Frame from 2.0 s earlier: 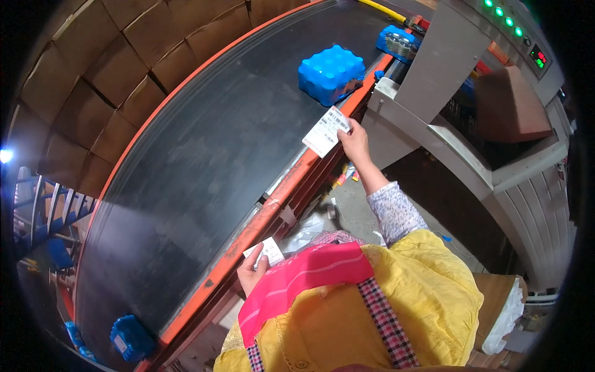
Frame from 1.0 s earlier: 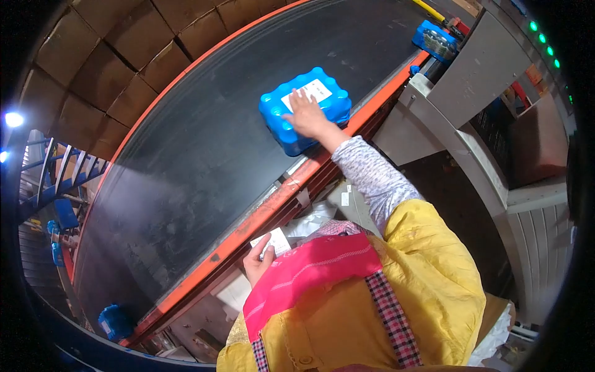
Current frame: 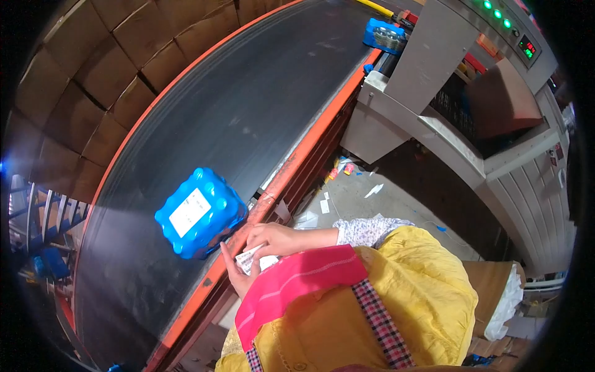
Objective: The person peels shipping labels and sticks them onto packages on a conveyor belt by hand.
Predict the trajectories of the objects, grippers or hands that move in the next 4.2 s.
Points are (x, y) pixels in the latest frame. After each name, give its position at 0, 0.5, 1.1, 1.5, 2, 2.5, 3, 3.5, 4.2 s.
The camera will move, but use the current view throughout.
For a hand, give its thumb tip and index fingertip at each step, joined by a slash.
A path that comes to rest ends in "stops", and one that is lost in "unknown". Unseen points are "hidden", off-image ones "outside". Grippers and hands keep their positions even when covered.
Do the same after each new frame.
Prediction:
strip of white shipping labels: (254, 260) (234, 251) (221, 260) (251, 250) (253, 253) (255, 247) (257, 240) (254, 242) (242, 252)
white shipping label: hidden (242, 247) (296, 171) (300, 170) (309, 160) (340, 112) (341, 118) (321, 83) (291, 87)
blue shrink-wrapped bottle pack with loose film: (386, 36) (386, 36) (386, 36) (386, 36) (386, 36) (386, 36) (386, 36) (386, 36) (290, 100)
left hand: (256, 258)/(229, 242) (208, 261)/(223, 256) (218, 263)/(206, 252) (250, 257)/(237, 240) (252, 256)/(243, 241) (253, 251)/(243, 236) (255, 244)/(246, 230) (253, 246)/(243, 234) (241, 254)/(231, 242)
right hand: (257, 257)/(249, 250) (266, 237)/(260, 231) (317, 159)/(314, 152) (319, 162)/(317, 152) (327, 154)/(328, 143) (354, 108)/(359, 99) (354, 114)/(357, 108) (331, 83)/(334, 80) (293, 88)/(308, 65)

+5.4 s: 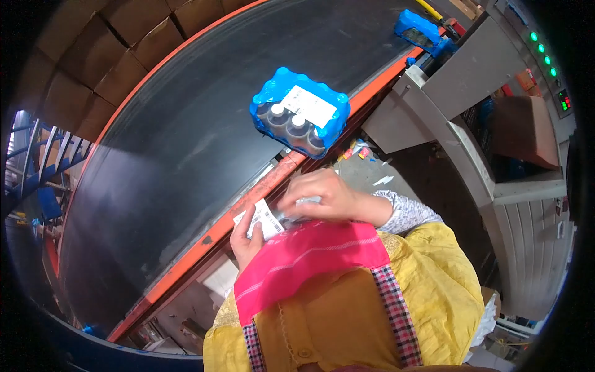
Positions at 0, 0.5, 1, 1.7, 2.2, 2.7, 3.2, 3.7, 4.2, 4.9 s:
strip of white shipping labels: (259, 221) (258, 236) (276, 233) (310, 207) (287, 205) (292, 210) (344, 157) (378, 137) (389, 121) (365, 103)
white shipping label: hidden hidden hidden (326, 194) (377, 67) (344, 65) (335, 78) (331, 87) stops
white shipping label: hidden hidden hidden hidden hidden hidden hidden hidden (401, 106) (407, 61)
left hand: (259, 225)/(251, 207) (254, 240)/(248, 220) (273, 235)/(258, 212) (297, 210)/(298, 215) (282, 210)/(260, 203) (287, 210)/(266, 207) (343, 157)/(330, 146) (377, 140)/(364, 124) (387, 114)/(386, 116) (368, 104)/(355, 101)
right hand: (291, 211)/(284, 205) outside (287, 221)/(278, 216) (328, 206)/(327, 198) (383, 68)/(385, 64) (342, 70)/(350, 53) (324, 93)/(324, 74) (374, 125)/(361, 117) (389, 112)/(387, 108) (404, 66)/(402, 64)

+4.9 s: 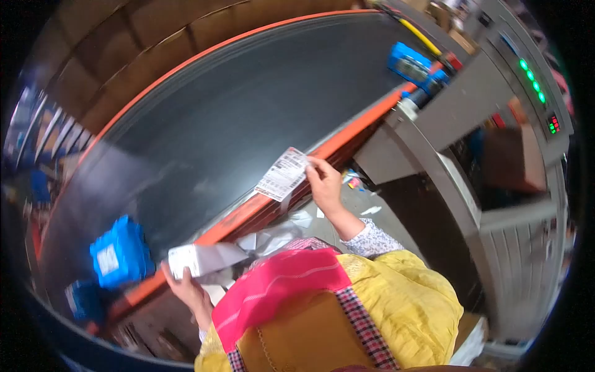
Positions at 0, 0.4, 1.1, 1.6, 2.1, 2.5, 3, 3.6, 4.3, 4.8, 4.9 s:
strip of white shipping labels: (191, 260) (189, 254) (210, 255) (214, 251) (203, 256) (198, 257) (198, 261) (209, 272) (238, 209) (236, 221) (239, 247)
white shipping label: (284, 174) (272, 178) (286, 209) (303, 174) (297, 84) (258, 113) (202, 154) (147, 210) hidden hidden hidden
white shipping label: hidden hidden hidden hidden hidden hidden hidden hidden (280, 312) (300, 348) (291, 354)
left hand: (187, 269)/(168, 260) (184, 253)/(175, 239) (205, 254)/(206, 239) (211, 255)/(211, 241) (202, 260)/(198, 246) (197, 259)/(194, 247) (193, 262)/(193, 250) (209, 265)/(208, 250) (225, 206)/(229, 197) (228, 211)/(228, 191) (230, 240)/(235, 223)
right hand: (308, 167)/(307, 160) (296, 172)/(298, 163) (311, 195)/(315, 187) (327, 170)/(336, 161) (309, 86)/(323, 79) (247, 123)/(270, 100) (204, 166)/(221, 137) (204, 269)/(201, 261) (312, 303)/(314, 298) (327, 333)/(337, 324) (320, 338)/(328, 331)

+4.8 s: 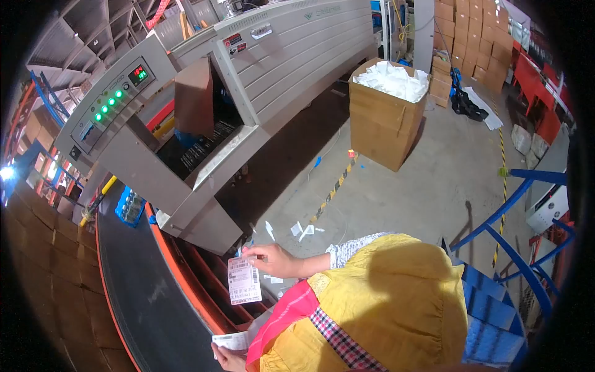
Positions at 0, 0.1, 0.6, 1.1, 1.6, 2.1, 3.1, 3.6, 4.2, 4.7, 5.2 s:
strip of white shipping labels: (231, 341) (234, 336) (254, 340) (245, 339) (236, 345) (236, 357) (249, 363) (244, 356) (223, 346) (224, 358) (237, 341)
white shipping label: (244, 280) (246, 286) (227, 300) (219, 296) (172, 286) (130, 284) (167, 354) outside hidden hidden hidden
white shipping label: hidden hidden hidden hidden hidden hidden hidden hidden (209, 335) (209, 290) (211, 293)
left hand: (220, 346)/(205, 345) (225, 342)/(212, 337) (253, 347)/(240, 342) (245, 342)/(235, 337) (237, 347)/(229, 345) (236, 359)/(229, 359) (247, 371)/(239, 370) (245, 357)/(226, 359) (220, 365)/(227, 356) (223, 364)/(211, 366) (230, 344)/(210, 342)
right hand: (251, 260)/(245, 254) (254, 265)/(247, 260) (239, 279)/(233, 276) (228, 277)/(225, 273) (180, 272)/(176, 266) (134, 278)/(131, 269) (192, 361)/(168, 347) (238, 352)/(233, 356) (218, 323)/(210, 323) (210, 269)/(207, 267) (212, 271)/(208, 270)

